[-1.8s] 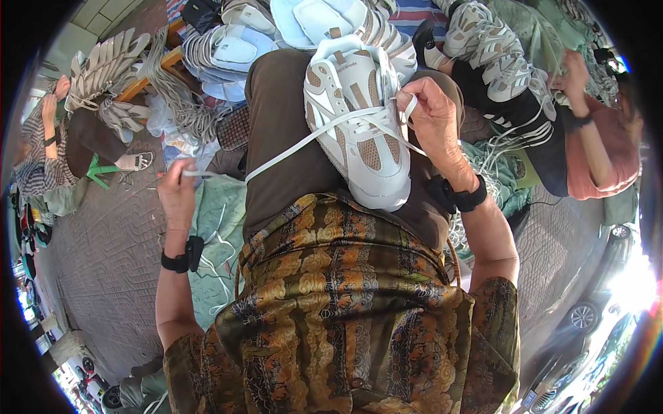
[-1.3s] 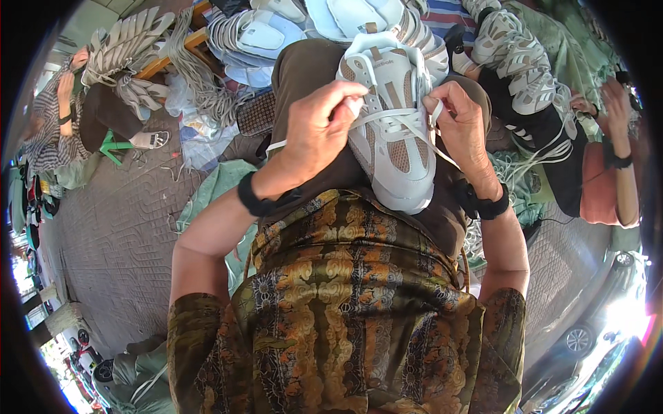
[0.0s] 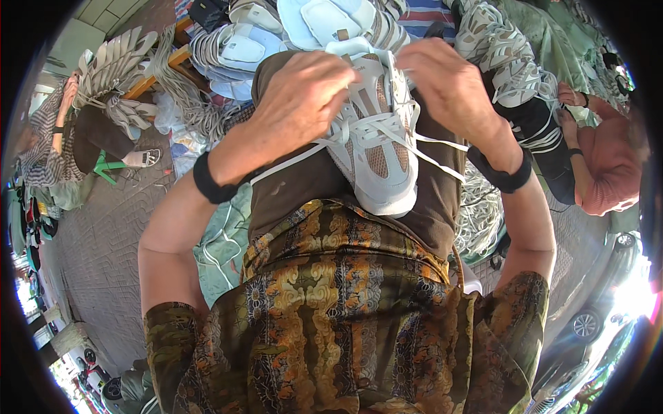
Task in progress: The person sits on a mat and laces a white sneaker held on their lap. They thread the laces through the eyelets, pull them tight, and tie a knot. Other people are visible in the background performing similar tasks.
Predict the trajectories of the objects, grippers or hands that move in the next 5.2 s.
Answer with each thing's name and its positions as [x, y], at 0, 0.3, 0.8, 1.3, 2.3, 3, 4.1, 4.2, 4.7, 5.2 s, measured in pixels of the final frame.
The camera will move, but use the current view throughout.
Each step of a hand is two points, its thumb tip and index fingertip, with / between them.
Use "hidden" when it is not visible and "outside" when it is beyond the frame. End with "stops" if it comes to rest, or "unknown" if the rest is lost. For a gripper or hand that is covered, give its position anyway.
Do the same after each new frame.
white and tan sneaker upper: [375, 129] [369, 130] [370, 135] [370, 136] [377, 132] [378, 129] [374, 135] [375, 135] [397, 134] [380, 131]
white flat shoelace: [376, 125] [375, 127] [379, 130] [377, 130] [382, 127] [388, 126] [375, 129] [376, 129] [402, 127] [378, 123]
left hand: [343, 87]/[356, 80] [372, 61]/[366, 54] [377, 88]/[379, 80] [381, 82]/[386, 59] [345, 128]/[357, 110] [362, 108]/[370, 101] [355, 112]/[348, 110] [355, 117]/[347, 115] [400, 358]/[415, 352] outside
right hand: [420, 74]/[408, 64] [400, 75]/[393, 66] [404, 95]/[392, 83] [411, 94]/[409, 90] [416, 108]/[413, 99] [399, 100]/[400, 99] [391, 94]/[393, 94] [393, 92]/[394, 94] [153, 250]/[155, 245] [422, 158]/[421, 141]

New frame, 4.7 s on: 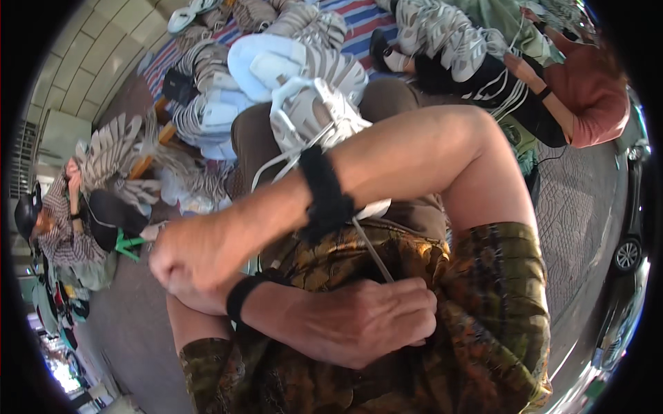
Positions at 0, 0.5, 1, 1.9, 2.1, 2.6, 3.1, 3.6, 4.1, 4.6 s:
white flat shoelace: [331, 136] [319, 141] [325, 133] [321, 132] [321, 134] [319, 143] [323, 136] [334, 136] [337, 129] [337, 130]
left hand: [404, 337]/[413, 327] outside [294, 105]/[287, 106] [258, 170]/[263, 164] [207, 204]/[211, 198] [169, 237]/[167, 233] [255, 184]/[253, 178] [324, 146]/[315, 134] [325, 149]/[314, 143] [321, 154]/[313, 157]
right hand: [175, 283]/[176, 280] [384, 157]/[377, 142] [419, 93]/[414, 93] [397, 63]/[390, 77] [358, 78]/[358, 104] [336, 108]/[338, 121] [340, 118]/[336, 112] [333, 109]/[331, 105] [356, 84]/[352, 85] [392, 58]/[387, 56]

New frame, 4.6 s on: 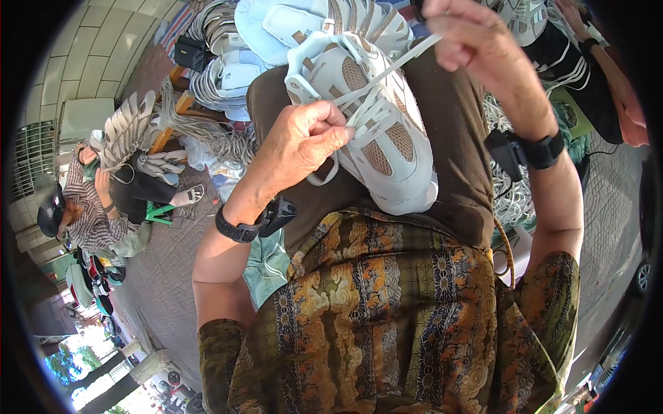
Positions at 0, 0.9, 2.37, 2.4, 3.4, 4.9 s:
white and tan sneaker upper: [365, 122] [356, 124] [360, 121] [362, 120] [375, 112] [360, 120]
white flat shoelace: [368, 107] [357, 111] [360, 104] [361, 104] [378, 96] [357, 109]
left hand: [348, 134]/[340, 136] [322, 136]/[324, 127] [237, 172]/[237, 168] [234, 175]/[234, 171] [217, 244]/[218, 245] [307, 108]/[306, 101]
right hand: [441, 14]/[435, 10] [439, 79]/[427, 60] [451, 45]/[456, 41] [456, 48]/[460, 41] [592, 124]/[590, 121] [383, 64]/[381, 60]

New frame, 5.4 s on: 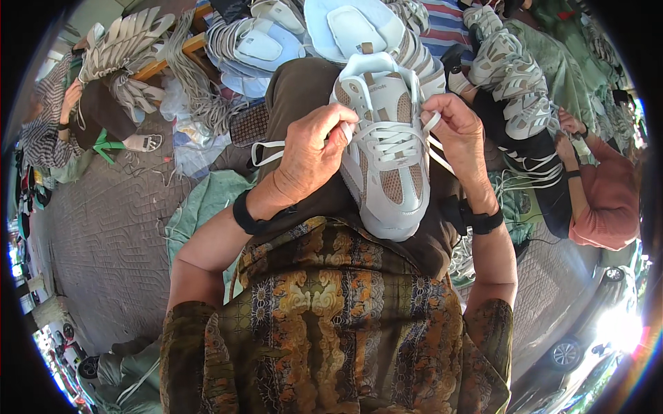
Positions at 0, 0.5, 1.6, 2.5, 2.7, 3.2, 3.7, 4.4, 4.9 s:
white and tan sneaker upper: [384, 147] [386, 147] [384, 149] [383, 161] [378, 163] [381, 160] [389, 156] [384, 157] [393, 151]
white flat shoelace: [393, 138] [394, 139] [392, 142] [394, 156] [390, 157] [396, 155] [401, 152] [401, 156] [410, 153]
left hand: [351, 123]/[352, 120] [356, 131]/[358, 125] [392, 101]/[387, 80] [401, 128]/[398, 106] [398, 125]/[391, 113] [409, 118]/[411, 87] [374, 140]/[383, 118] [375, 134]/[367, 131] [389, 161]/[387, 160]
right hand: [424, 118]/[422, 109] [425, 118]/[424, 110] [432, 120]/[415, 98] [432, 133]/[422, 124] [429, 138]/[416, 129] [448, 134]/[432, 129] [426, 128]/[433, 126] [409, 107]/[413, 110] [410, 102]/[410, 107]

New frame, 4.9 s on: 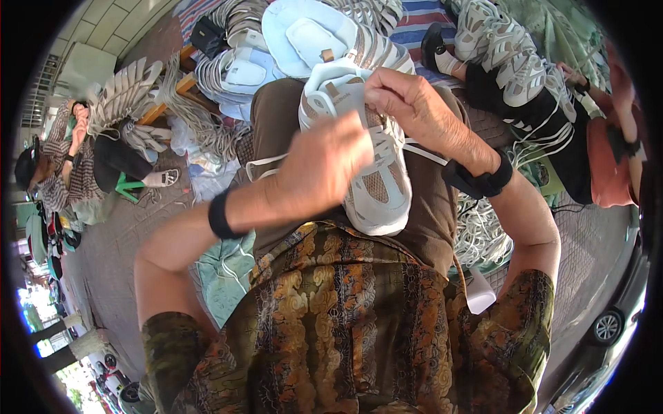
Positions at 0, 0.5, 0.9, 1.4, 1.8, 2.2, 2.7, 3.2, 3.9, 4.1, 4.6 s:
white flat shoelace: [380, 146] [375, 140] [369, 138] [374, 132] [372, 131] [360, 134] [359, 132] [357, 137] [367, 133] stops
left hand: [359, 159]/[357, 158] [385, 375]/[378, 364] [422, 34]/[418, 24] [359, 124]/[354, 125] [332, 131]/[322, 134] [209, 184]/[202, 192] [174, 188]/[173, 189] [340, 168]/[336, 151] [332, 140]/[331, 131] [315, 131]/[328, 125] [335, 143]/[336, 133]
right hand: [370, 96]/[374, 101] [221, 192]/[197, 174] [417, 162]/[414, 137] [451, 116]/[446, 114] [476, 99]/[451, 102] [398, 121]/[397, 125] [387, 126]/[390, 123] [380, 124]/[378, 113] [387, 111]/[394, 110] [386, 107]/[391, 116] [471, 86]/[463, 91]

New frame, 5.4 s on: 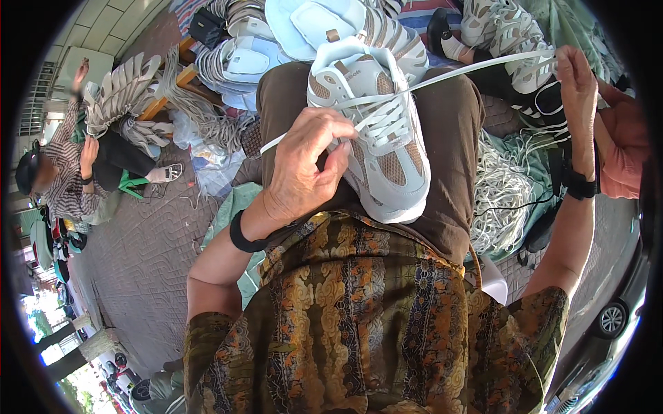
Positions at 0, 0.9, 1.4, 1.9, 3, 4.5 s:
white and tan sneaker upper: [373, 129] [375, 132] [377, 133] [373, 135] [368, 143] [361, 145]
white flat shoelace: [381, 114] [387, 111] [385, 113] [377, 118] [375, 130] [348, 127]
left hand: [339, 146]/[351, 132] [323, 122]/[333, 100] [352, 77]/[347, 65] [333, 96]/[334, 74] [356, 102]/[370, 93] [360, 83]/[361, 85]
right hand: [560, 52]/[558, 51] [518, 25]/[520, 15] [370, 58]/[364, 51] [371, 72]/[364, 61] [378, 74]/[371, 58] [366, 123]/[360, 112]

